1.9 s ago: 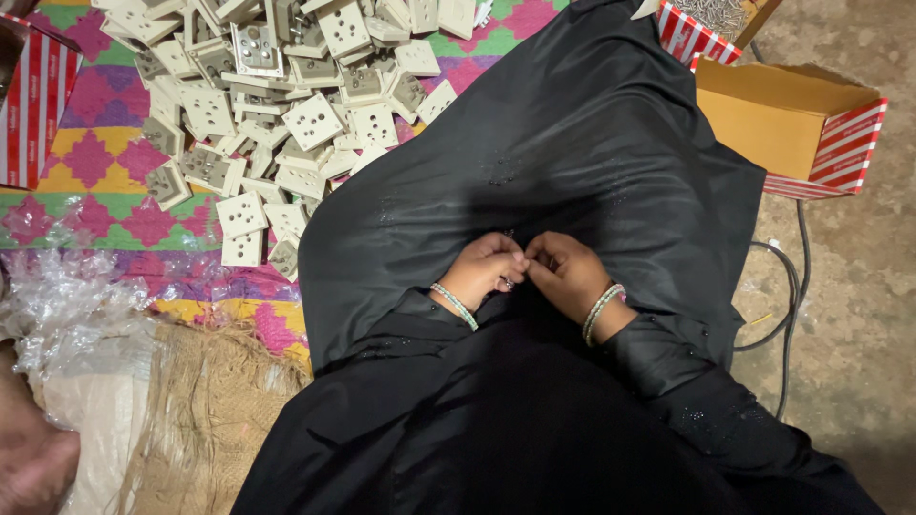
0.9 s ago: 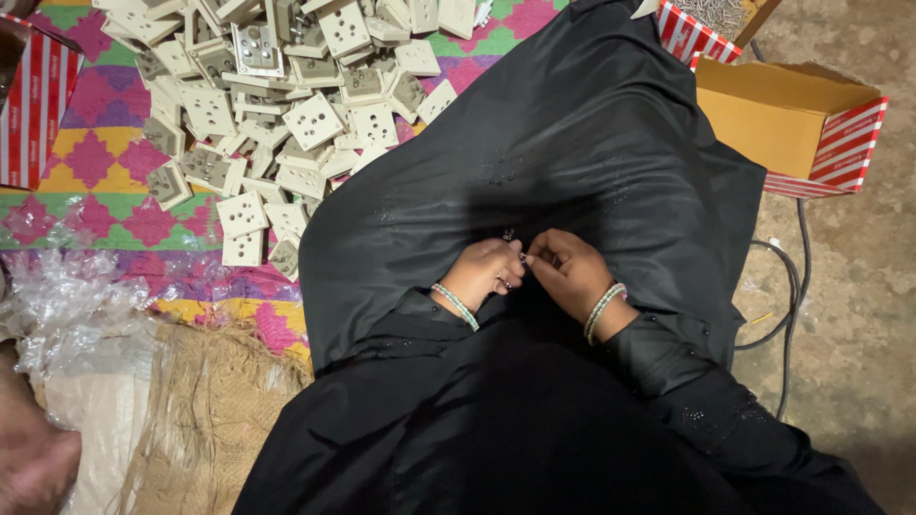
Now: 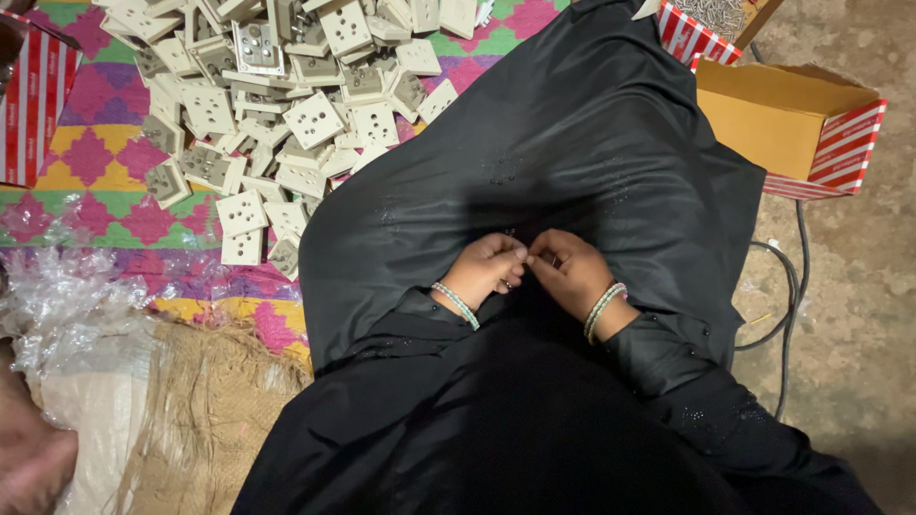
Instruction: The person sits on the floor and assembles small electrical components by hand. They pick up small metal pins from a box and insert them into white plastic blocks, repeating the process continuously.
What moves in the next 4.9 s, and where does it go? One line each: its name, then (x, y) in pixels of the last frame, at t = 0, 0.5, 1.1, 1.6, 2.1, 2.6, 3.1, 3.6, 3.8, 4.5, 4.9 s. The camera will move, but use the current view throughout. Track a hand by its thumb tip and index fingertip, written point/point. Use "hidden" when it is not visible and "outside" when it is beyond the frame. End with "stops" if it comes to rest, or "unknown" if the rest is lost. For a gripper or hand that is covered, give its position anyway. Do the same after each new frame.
small metal pins: (527, 257) (523, 260) (557, 251) (550, 252) (542, 252) (535, 253) stops
left hand: (519, 248)/(522, 258) (518, 242)/(519, 264) (506, 231)/(521, 250) (502, 222)/(531, 239) (519, 238)/(528, 246) (527, 245)/(538, 254) (524, 240)/(526, 256) (517, 239)/(522, 254) (521, 244)/(525, 253) (523, 246)/(527, 255) (517, 236)/(526, 257)
right hand: (530, 258)/(536, 255) (529, 261)/(533, 256) (555, 246)/(551, 236) (511, 279)/(511, 274) (532, 251)/(534, 245) (532, 255)/(530, 245) (530, 253)/(537, 252) stops

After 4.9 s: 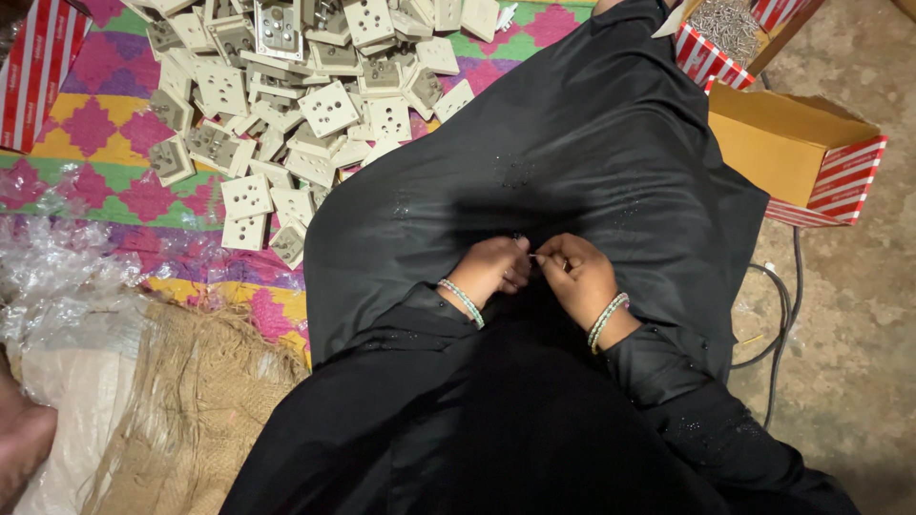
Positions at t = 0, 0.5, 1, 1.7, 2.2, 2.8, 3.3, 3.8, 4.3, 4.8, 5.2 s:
left hand: (521, 238)/(528, 259) (523, 242)/(527, 265) (527, 247)/(527, 262) (511, 229)/(536, 239) (526, 251)/(530, 257) (522, 256)/(525, 262) (520, 246)/(524, 257) (520, 242)/(524, 260) (519, 240)/(523, 262) (517, 241)/(525, 258) (521, 244)/(522, 265)
right hand: (542, 258)/(545, 254) (543, 256)/(545, 253) (542, 259)/(542, 254) (522, 274)/(526, 264) (536, 259)/(541, 255) stops

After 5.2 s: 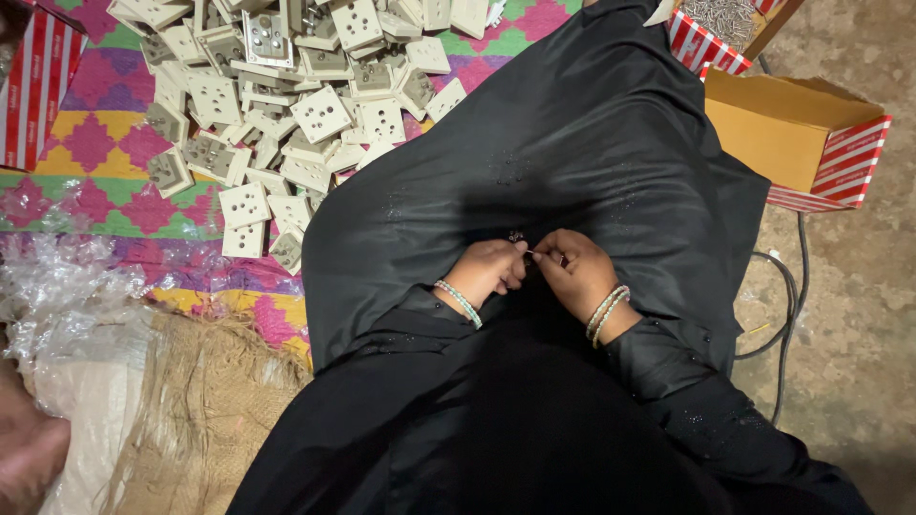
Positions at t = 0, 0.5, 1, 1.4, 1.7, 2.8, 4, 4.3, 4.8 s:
small metal pins: (531, 252) (564, 249) hidden hidden hidden hidden (529, 252) stops
left hand: (520, 242)/(522, 263) (504, 225)/(525, 240) (513, 235)/(537, 239) (519, 250)/(520, 251) (516, 254)/(520, 256) (511, 241)/(518, 247) (518, 249)/(519, 250) (514, 244)/(516, 247) (503, 231)/(512, 247)
right hand: (537, 255)/(541, 252) (569, 245)/(560, 231) (513, 282)/(518, 275) (530, 261)/(533, 255) (532, 258)/(531, 251) (536, 259)/(530, 253) (531, 252)/(529, 248) stops

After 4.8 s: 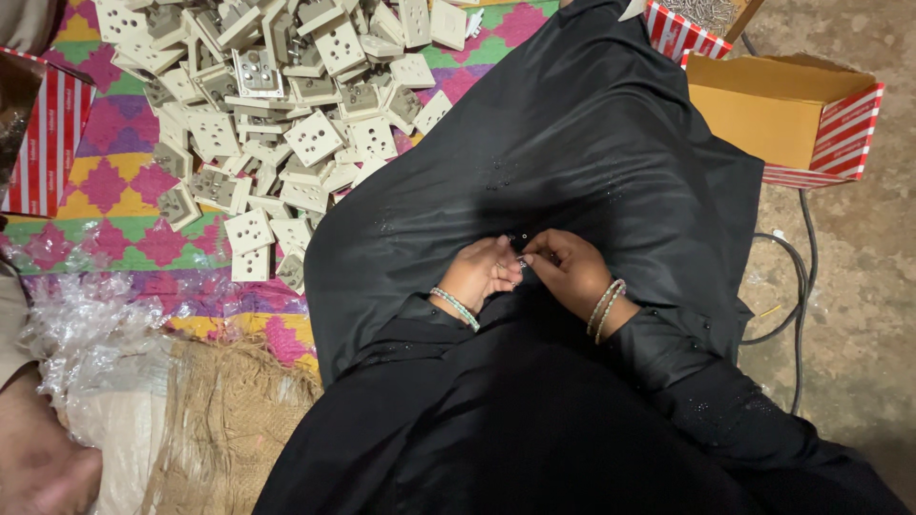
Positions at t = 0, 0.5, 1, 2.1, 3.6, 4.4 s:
small metal pins: (524, 257) (526, 252) (525, 255) hidden (553, 247) (548, 246)
left hand: (504, 239)/(515, 255) (505, 239)/(518, 259) (513, 250)/(520, 252) (513, 254)/(525, 236) (505, 272)/(504, 265) (481, 276)/(488, 273)
right hand: (529, 256)/(530, 252) (532, 254)/(536, 252) (531, 255)/(534, 253) (517, 271)/(524, 272) (557, 234)/(552, 229) (548, 234)/(545, 234)

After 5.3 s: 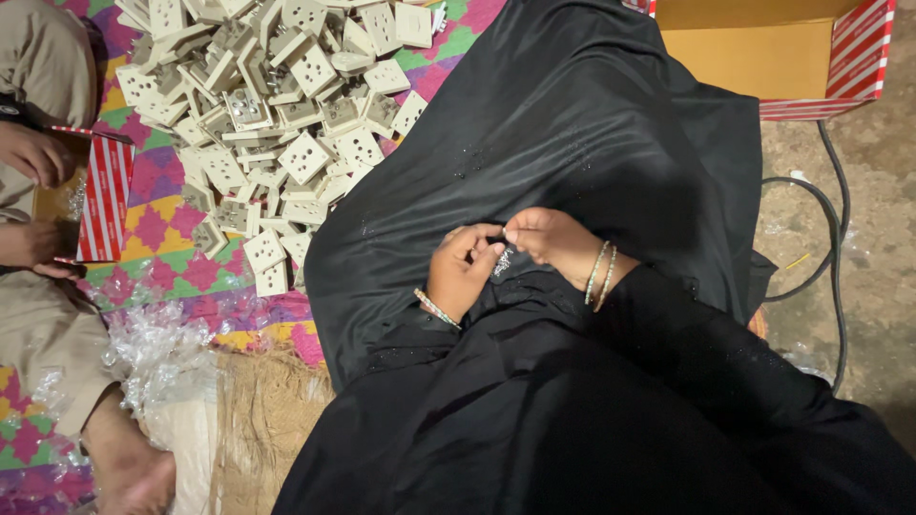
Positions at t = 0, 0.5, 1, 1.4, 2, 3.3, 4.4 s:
small metal pins: (508, 233) (500, 247) (498, 251) (499, 252) (498, 250) (505, 244) (524, 246)
left hand: (500, 250)/(497, 236) (491, 248)/(496, 247) (492, 254)/(496, 252) (489, 248)/(497, 253) (488, 243)/(495, 250) (482, 238)/(502, 252) (471, 230)/(496, 224)

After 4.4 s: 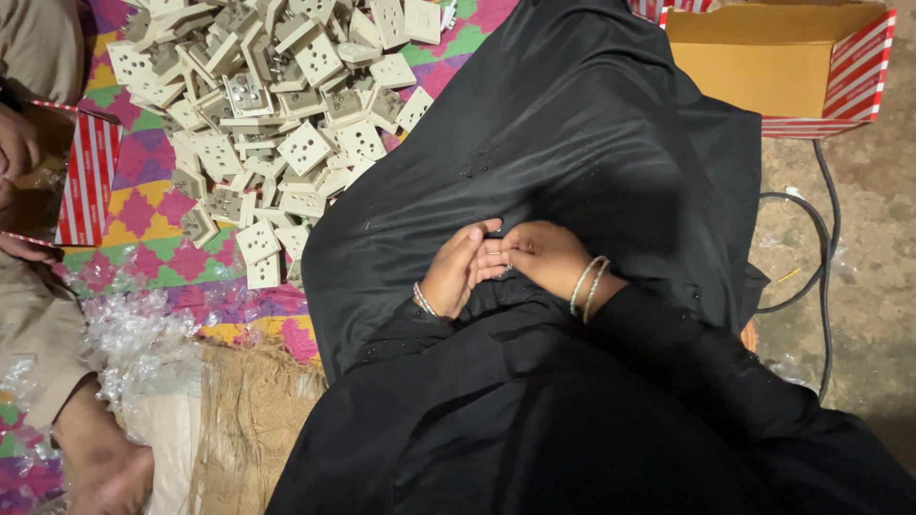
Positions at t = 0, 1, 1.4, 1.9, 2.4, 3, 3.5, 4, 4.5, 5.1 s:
small metal pins: (527, 248) (543, 231) (539, 230) (507, 251) stops
left hand: (475, 229)/(499, 224) (498, 274)/(500, 266) (498, 265)/(496, 259) (505, 253)/(498, 252) (502, 246)/(506, 250) (496, 242)/(502, 255) (501, 245)/(507, 252) (501, 246)/(506, 254) (491, 235)/(504, 250) (494, 238)/(504, 260)
right hand: (508, 253)/(509, 250) (543, 215)/(538, 215) (538, 227)/(534, 219) (512, 249)/(513, 248) (509, 252)/(514, 249) (512, 250)/(514, 244) (513, 251)/(518, 246) stops

